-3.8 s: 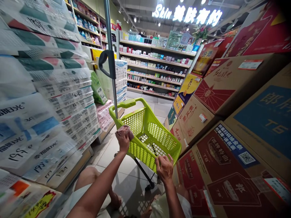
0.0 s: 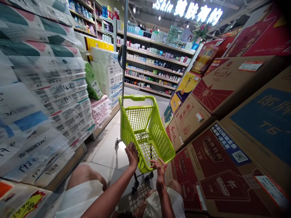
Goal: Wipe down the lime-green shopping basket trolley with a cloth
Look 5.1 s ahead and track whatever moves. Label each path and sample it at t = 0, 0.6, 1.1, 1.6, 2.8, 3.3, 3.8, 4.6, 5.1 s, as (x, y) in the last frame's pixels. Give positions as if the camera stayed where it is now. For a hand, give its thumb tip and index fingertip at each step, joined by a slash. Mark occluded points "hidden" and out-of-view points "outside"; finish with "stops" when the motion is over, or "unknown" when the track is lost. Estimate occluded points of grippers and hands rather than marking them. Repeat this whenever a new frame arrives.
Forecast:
lime-green shopping trolley: (145, 134) (145, 129) (145, 127) (144, 128) (142, 133) (144, 134) (145, 134) (147, 134) (146, 136)
pinkish cleaning cloth: hidden hidden hidden (125, 128) (111, 135) hidden hidden (120, 116) (117, 125)
right hand: (160, 166)/(150, 169) (140, 150)/(138, 149) (146, 154)/(144, 152) (150, 154)/(149, 152) (137, 141)/(138, 144) (141, 143)/(143, 146) (143, 144)/(144, 146) (144, 148)/(146, 149) (146, 149)/(148, 152)

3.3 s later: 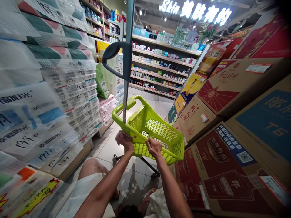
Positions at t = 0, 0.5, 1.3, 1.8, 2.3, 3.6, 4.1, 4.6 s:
lime-green shopping trolley: (149, 132) (150, 132) (152, 133) (151, 134) (155, 139) (157, 137) (158, 136) (156, 133)
pinkish cleaning cloth: hidden hidden (128, 114) (124, 122) (120, 129) (124, 123) (126, 124) (125, 127)
right hand: (146, 141)/(148, 144) (148, 142)/(149, 144) (149, 145)/(151, 147) (151, 146)/(153, 149) (157, 145)/(157, 151) (149, 143)/(148, 144) stops

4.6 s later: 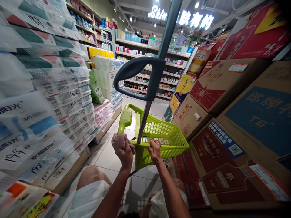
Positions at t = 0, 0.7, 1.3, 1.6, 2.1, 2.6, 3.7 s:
lime-green shopping trolley: (153, 134) (148, 131) (145, 128) stops
pinkish cleaning cloth: (122, 132) (122, 136) (128, 134) (126, 121) (127, 116) (135, 123) (128, 120)
right hand: (148, 145)/(147, 147) (152, 145)/(151, 140) (150, 148)/(145, 150) (151, 146)/(146, 150) (152, 145)/(148, 149) (154, 146)/(149, 149) (163, 139)/(158, 143)

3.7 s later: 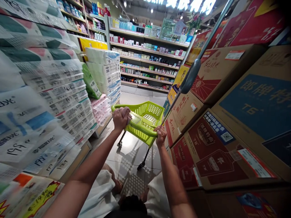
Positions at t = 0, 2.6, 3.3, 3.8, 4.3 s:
pinkish cleaning cloth: (124, 113) (122, 116) (113, 118) (126, 125) (126, 125)
left hand: (129, 113)/(129, 111) (128, 119)/(128, 116) (113, 117)/(112, 113) (129, 121)/(132, 120) (129, 118)/(131, 119)
right hand: (158, 130)/(154, 134) (146, 123)/(146, 127) (153, 123)/(153, 129) (155, 120)/(154, 117) (152, 123)/(151, 121)

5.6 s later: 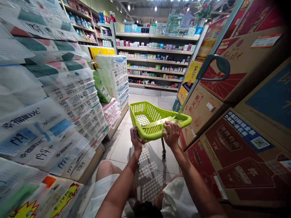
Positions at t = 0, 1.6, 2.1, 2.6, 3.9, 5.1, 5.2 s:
lime-green shopping trolley: (152, 120) (153, 123) (151, 122) (152, 123) (156, 125) (152, 128) (152, 129)
pinkish cleaning cloth: (137, 134) hidden hidden (136, 129) (164, 128) (146, 140) (147, 142)
right hand: (164, 129)/(163, 127) (164, 133)/(162, 130) (165, 133)/(163, 131) (167, 134)/(165, 131) (180, 139)/(178, 146) (184, 142)/(182, 149) (184, 142)/(182, 149)

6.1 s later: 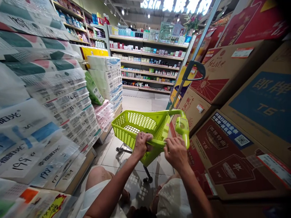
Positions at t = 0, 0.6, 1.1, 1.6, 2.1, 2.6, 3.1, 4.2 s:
pinkish cleaning cloth: (146, 140) (133, 136) (126, 137) (116, 131) (108, 135) (120, 139) (144, 143) hidden
left hand: (144, 142)/(150, 136) (134, 141)/(138, 135) (125, 139)/(130, 133) (119, 137)/(122, 130) (108, 136)/(106, 132) (119, 139)/(118, 135) (143, 144)/(147, 140) unknown
right hand: (168, 145)/(165, 143) (156, 145)/(154, 143) (155, 144)/(153, 142) (148, 144)/(146, 140) (149, 145)/(147, 142) (150, 145)/(148, 141) (165, 143)/(161, 138) (173, 147)/(168, 138)

